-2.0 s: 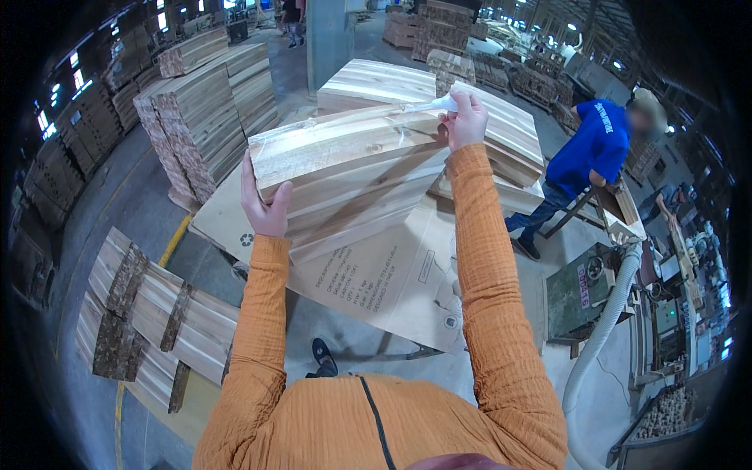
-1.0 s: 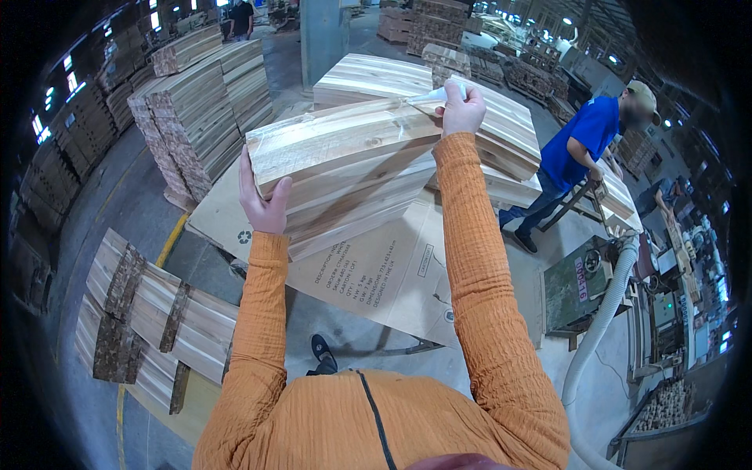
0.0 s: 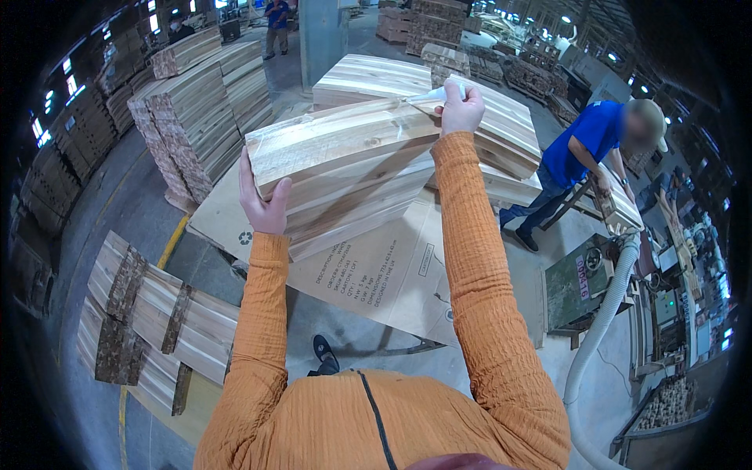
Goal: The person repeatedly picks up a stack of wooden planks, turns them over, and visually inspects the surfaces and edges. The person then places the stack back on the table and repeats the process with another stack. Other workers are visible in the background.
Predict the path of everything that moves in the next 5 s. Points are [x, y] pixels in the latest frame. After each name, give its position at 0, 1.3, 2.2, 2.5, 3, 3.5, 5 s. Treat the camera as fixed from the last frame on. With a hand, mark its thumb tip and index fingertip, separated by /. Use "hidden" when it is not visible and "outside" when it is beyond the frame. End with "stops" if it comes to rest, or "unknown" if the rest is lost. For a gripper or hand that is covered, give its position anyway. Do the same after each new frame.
striped laminated wooden block: [344, 164] [336, 156] [352, 181] [361, 192] [375, 203] [368, 248] [335, 254]
small white glue bottle with nozzle: [438, 95] [500, 295] [475, 322] [473, 321] [473, 321] [473, 321] hidden
left hand: [286, 178]/[249, 150] [263, 150]/[240, 137] [278, 216]/[243, 174] [282, 253]/[245, 193] [298, 280]/[257, 215] [288, 318]/[248, 256] [270, 240]/[267, 244]
right hand: [449, 79]/[451, 91] [497, 297]/[497, 296] [473, 327]/[480, 321] [494, 311]/[492, 306] [485, 212]/[458, 212] [461, 185]/[433, 188] [396, 239]/[398, 246]

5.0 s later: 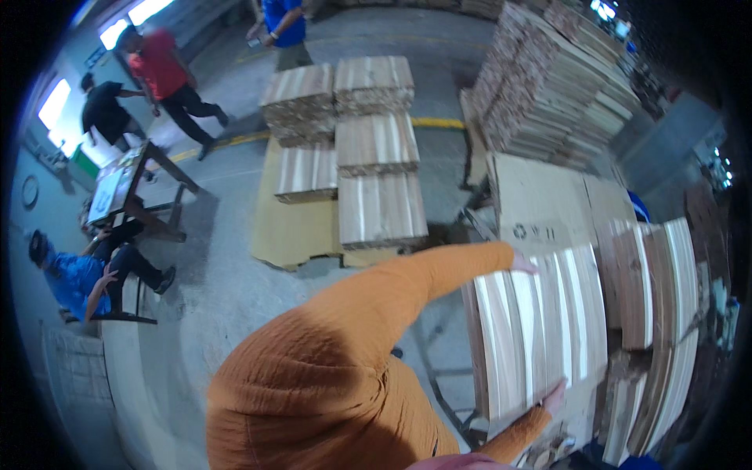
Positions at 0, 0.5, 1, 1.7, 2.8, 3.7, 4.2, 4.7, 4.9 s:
striped laminated wooden block: [538, 329] [512, 322] [359, 257] [281, 209] [304, 184] [311, 163] stops
left hand: [543, 275]/[527, 261] [484, 284]/[480, 273] [306, 229]/[317, 235] [239, 192]/[241, 214] [307, 158]/[305, 165] [254, 190]/[254, 189] [277, 208]/[279, 209] [304, 213]/[310, 211] [288, 231]/[294, 231]
right hand: [568, 378]/[558, 378] [560, 370]/[552, 370] [415, 279]/[416, 283] [325, 206]/[334, 221] [308, 214]/[302, 223] [313, 198]/[312, 203] [289, 201]/[276, 204] [316, 204]/[307, 209] [294, 220]/[293, 226]

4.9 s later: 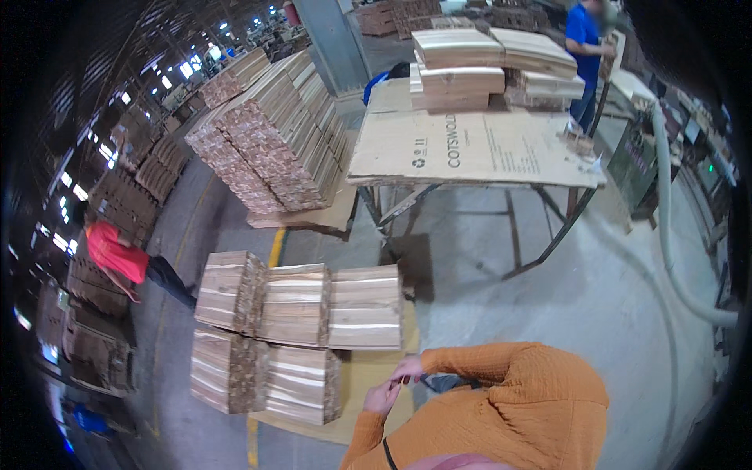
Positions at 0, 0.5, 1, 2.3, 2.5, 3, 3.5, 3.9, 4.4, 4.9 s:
striped laminated wooden block: [458, 47] [458, 47] [458, 47] [450, 50] [448, 50] [430, 57] [426, 82] [484, 144] [518, 161] [501, 95]
left hand: [399, 385]/[397, 381] [459, 370]/[462, 362] [524, 250]/[520, 247] [403, 52]/[405, 61] [407, 45]/[418, 51] [388, 64]/[393, 65] [391, 124]/[375, 122] [447, 190]/[431, 184] [478, 164]/[475, 170] [438, 119]/[433, 116]
right hand: [387, 378]/[389, 385] [463, 359]/[463, 365] [547, 238]/[545, 246] [478, 41]/[489, 43] [480, 46]/[488, 44] [477, 57]/[473, 56] [491, 86]/[475, 77] [540, 137]/[523, 127] [566, 149]/[554, 147] [557, 79]/[544, 79]

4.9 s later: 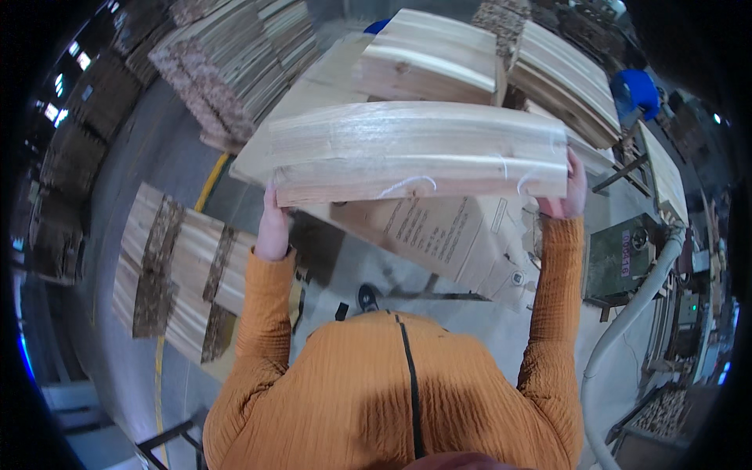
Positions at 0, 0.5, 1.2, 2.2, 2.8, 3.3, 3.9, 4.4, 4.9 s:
striped laminated wooden block: [417, 153] [528, 55] [527, 140] [648, 225] [655, 243] [654, 263] [645, 276] [650, 276] [650, 270]
left hand: [262, 186]/[281, 162] [327, 123]/[299, 73] [301, 138]/[296, 106] [364, 201]/[337, 158] [373, 218]/[347, 173] [371, 211]/[344, 166] [368, 202]/[340, 158] stops
right hand: [568, 153]/[546, 139] [578, 157]/[560, 143] [551, 250]/[551, 248] [580, 158]/[580, 155] [552, 89]/[551, 87] [556, 89]/[559, 85] [562, 133]/[560, 127] [566, 158]/[566, 129] [581, 125]/[569, 88]

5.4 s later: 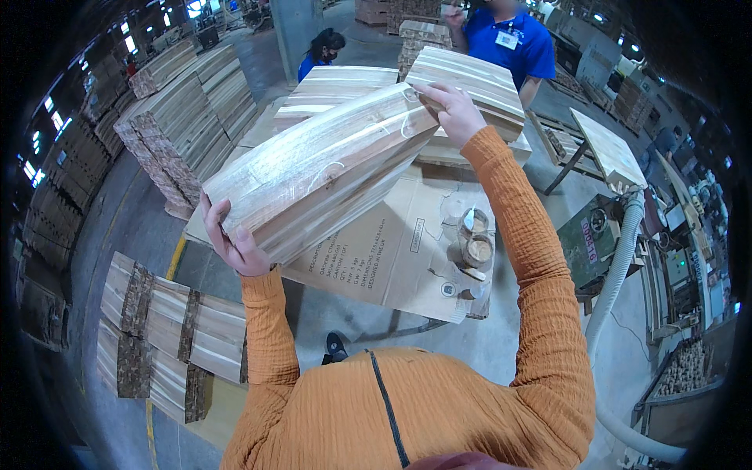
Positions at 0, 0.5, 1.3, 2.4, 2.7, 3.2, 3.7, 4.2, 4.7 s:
striped laminated wooden block: [321, 172] [318, 172] [317, 177] [311, 179] [311, 177] [316, 177] [310, 178] stops
right hand: [439, 108]/[415, 87] [417, 110]/[406, 95] [406, 96]/[406, 93] [401, 149]/[384, 129] [399, 137]/[384, 122] [425, 108]/[416, 91] [420, 108]/[406, 95] [406, 134]/[390, 117] [395, 148]/[380, 129]

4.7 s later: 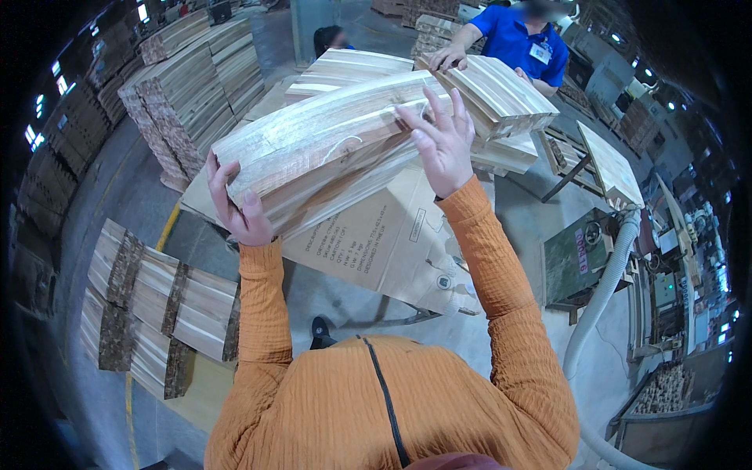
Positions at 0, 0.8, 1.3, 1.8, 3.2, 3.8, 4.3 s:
small white glue bottle with nozzle: [471, 288] [471, 288] [471, 288] [471, 288] [471, 288] [478, 285] [503, 151]
striped laminated wooden block: [323, 150] [325, 149] [326, 150] [326, 150] [339, 145] [336, 148] [334, 140]
left hand: [250, 189]/[232, 162] [250, 189]/[234, 162] [251, 190]/[235, 162] [252, 188]/[236, 161] [239, 186]/[228, 159] [219, 176]/[216, 147] [232, 175]/[225, 148]
right hand: [416, 132]/[402, 111] [410, 132]/[405, 108] [419, 126]/[409, 105] [419, 139]/[408, 120] [536, 260]/[532, 259] [466, 293]/[477, 283] [490, 152]/[490, 145]

